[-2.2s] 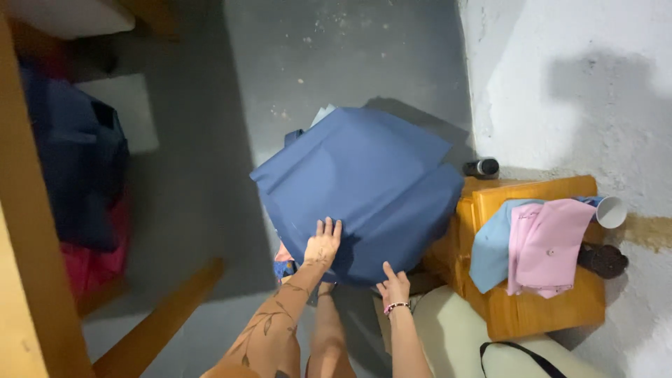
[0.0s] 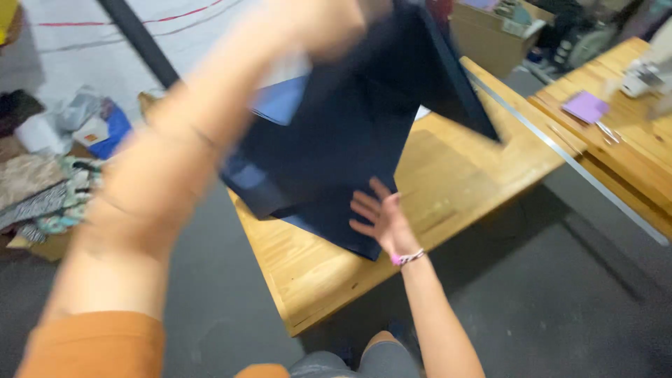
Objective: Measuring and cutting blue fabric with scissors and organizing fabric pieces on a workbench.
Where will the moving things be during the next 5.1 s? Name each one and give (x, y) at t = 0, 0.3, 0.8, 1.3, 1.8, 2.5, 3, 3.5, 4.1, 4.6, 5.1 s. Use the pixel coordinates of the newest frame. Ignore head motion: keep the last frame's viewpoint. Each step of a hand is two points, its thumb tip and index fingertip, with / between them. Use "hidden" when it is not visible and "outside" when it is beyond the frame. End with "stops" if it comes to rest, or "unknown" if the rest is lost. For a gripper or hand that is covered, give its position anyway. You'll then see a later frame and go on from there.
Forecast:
large navy blue fabric: (341, 142) (326, 142) (448, 173) (466, 159) (358, 131) (343, 192) (353, 196) (370, 182) (390, 166) (389, 170) (377, 177)
metal scissors: (608, 132) (608, 132) (608, 132) (608, 132) (608, 132) (608, 132) (608, 132) (608, 132) (608, 135) (616, 146) (558, 197)
left hand: (398, 40)/(400, 47) (389, 173)/(396, 164) (342, 175)/(366, 183) (326, 168)/(346, 167) (307, 210)/(319, 198) (287, 308)/(293, 282) unknown
right hand: (397, 194)/(372, 183) (408, 137)/(400, 140) (481, 138)/(471, 138) (493, 128)/(485, 128) (483, 132)/(478, 131) (470, 204)/(479, 201) (498, 208)/(500, 204) (552, 212)/(548, 211) (601, 148)/(602, 147) (609, 162)/(616, 161) (550, 229)/(558, 230)

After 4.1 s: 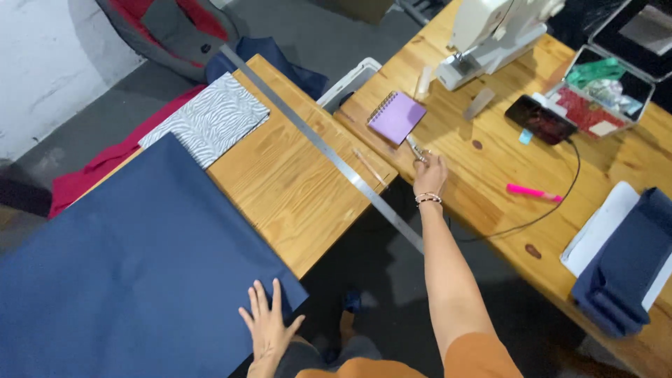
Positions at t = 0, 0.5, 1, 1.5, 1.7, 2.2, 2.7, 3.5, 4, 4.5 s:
large navy blue fabric: (136, 278) (127, 292) (119, 300) (117, 312) (113, 317) (112, 318) (117, 317) (142, 281) (141, 289) (128, 307)
metal scissors: (418, 151) (434, 155) (352, 266) (335, 317) (334, 317) (333, 320) (333, 308) (323, 305) (325, 306) (319, 299)
left hand: (302, 314)/(275, 279) (307, 303)/(293, 269) (298, 294)/(309, 297) (297, 291)/(307, 295) (296, 291)/(306, 296) (295, 292)/(306, 296) (304, 291)/(314, 300) (286, 279)/(264, 251) stops
right hand: (420, 159)/(423, 155) (436, 167)/(443, 164) (355, 293)/(366, 291) (357, 327)/(360, 352) (355, 324)/(358, 351) (354, 326)/(356, 352) (356, 307)/(349, 339) (354, 318)/(330, 337) (355, 318)/(340, 334) (350, 309)/(340, 324)

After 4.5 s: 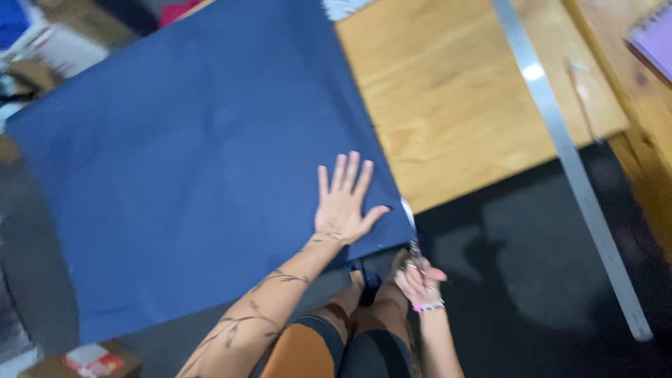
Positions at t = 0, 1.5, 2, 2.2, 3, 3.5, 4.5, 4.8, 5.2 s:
large navy blue fabric: (210, 168) (236, 177) (236, 172) (233, 171) (241, 172) (241, 175) (252, 175) (242, 173) (242, 169)
metal scissors: (414, 246) (409, 261) (405, 257) (403, 251) (400, 254) (398, 247) (401, 246) (401, 230) (402, 230)
left hand: (389, 209)/(371, 162) (375, 199)/(363, 158) (380, 200)/(366, 154) (380, 200)/(365, 154) (387, 223)/(374, 174) (390, 231)/(377, 182) (400, 262)/(392, 208) (389, 172)/(378, 124) (389, 178)/(380, 130)
right hand: (443, 272)/(421, 280) (436, 287)/(404, 295) (434, 285)/(405, 292) (431, 275)/(402, 283) (423, 281)/(399, 287) (422, 275)/(397, 280) (425, 272)/(398, 279) (429, 259)/(394, 265) (424, 260)/(398, 267)

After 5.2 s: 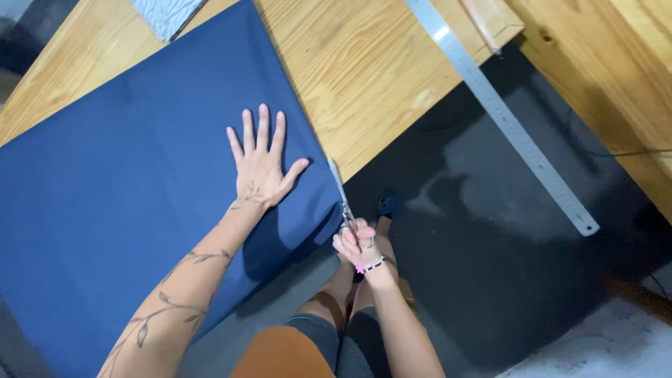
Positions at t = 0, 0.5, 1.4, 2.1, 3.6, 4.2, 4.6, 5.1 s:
large navy blue fabric: (158, 200) (161, 200) (159, 216) (164, 224) (175, 222) stops
metal scissors: (345, 207) (350, 216) (350, 205) (354, 201) (358, 193) (358, 187) (359, 182) (360, 173)
left hand: (308, 160)/(282, 114) (321, 179)/(298, 132) (333, 197)/(314, 149) (345, 224)/(329, 174) (342, 164)/(332, 115) (348, 174)/(340, 125) (350, 175)/(342, 125) unknown
right hand: (373, 230)/(353, 244) (376, 234)/(356, 247) (376, 230)/(354, 242) (378, 227)/(352, 239) (379, 225)/(356, 234) (377, 216)/(354, 225) (377, 208)/(355, 216) (368, 197)/(356, 210)

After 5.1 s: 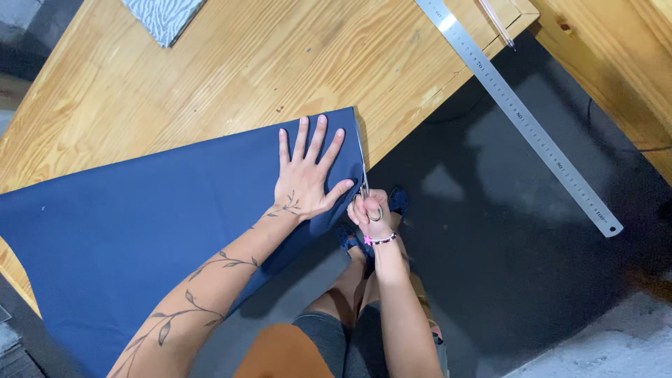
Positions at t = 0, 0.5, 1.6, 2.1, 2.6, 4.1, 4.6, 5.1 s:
large navy blue fabric: (174, 236) (173, 235) (170, 242) (173, 64) outside (175, 103) (185, 126) (193, 138)
metal scissors: (365, 176) (395, 179) (378, 163) outside hidden (426, 42) outside outside
right hand: (374, 202)/(362, 214) (396, 210)/(384, 221) (348, 184)/(373, 184) outside outside (396, 80)/(419, 88) (372, 24)/(400, 19) (383, 54)/(401, 41)

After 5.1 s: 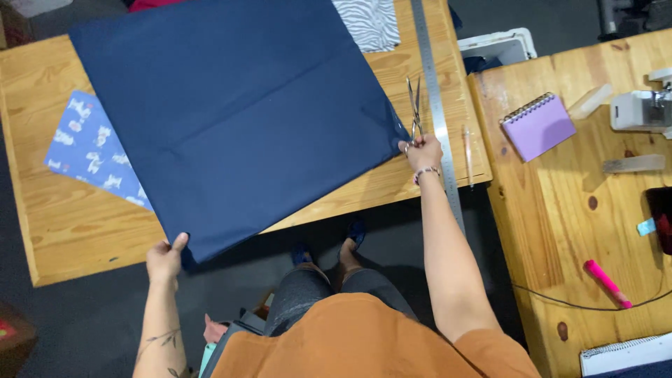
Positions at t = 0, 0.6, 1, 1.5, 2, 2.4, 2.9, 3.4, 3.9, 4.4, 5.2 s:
large navy blue fabric: (236, 116) (219, 138) (219, 172) (232, 195) (234, 197) (237, 195) (238, 201) (244, 202) (254, 200) (250, 194) (281, 177)
metal scissors: (416, 116) (403, 218) (401, 204) (390, 197) (376, 196) (378, 198) (367, 198) (362, 198) (354, 201) (347, 203) (334, 206)
left hand: (189, 233)/(184, 237) (125, 232)/(92, 231) (267, 225)/(257, 211) (284, 243)/(277, 230) (344, 190)/(353, 159) (343, 186)/(351, 159) (342, 188)/(351, 158) (345, 187)/(349, 153) (344, 186)/(349, 153) (332, 179)/(333, 147) (285, 193)/(281, 165)
right hand: (399, 146)/(414, 146) (401, 249)/(427, 230) (416, 222)/(429, 203) (406, 213)/(416, 192) (397, 210)/(395, 177) (398, 208)/(403, 183) (392, 209)/(392, 179) (379, 207)/(388, 182) (373, 209)/(378, 183) (366, 211)/(374, 186) (354, 219)/(355, 188)

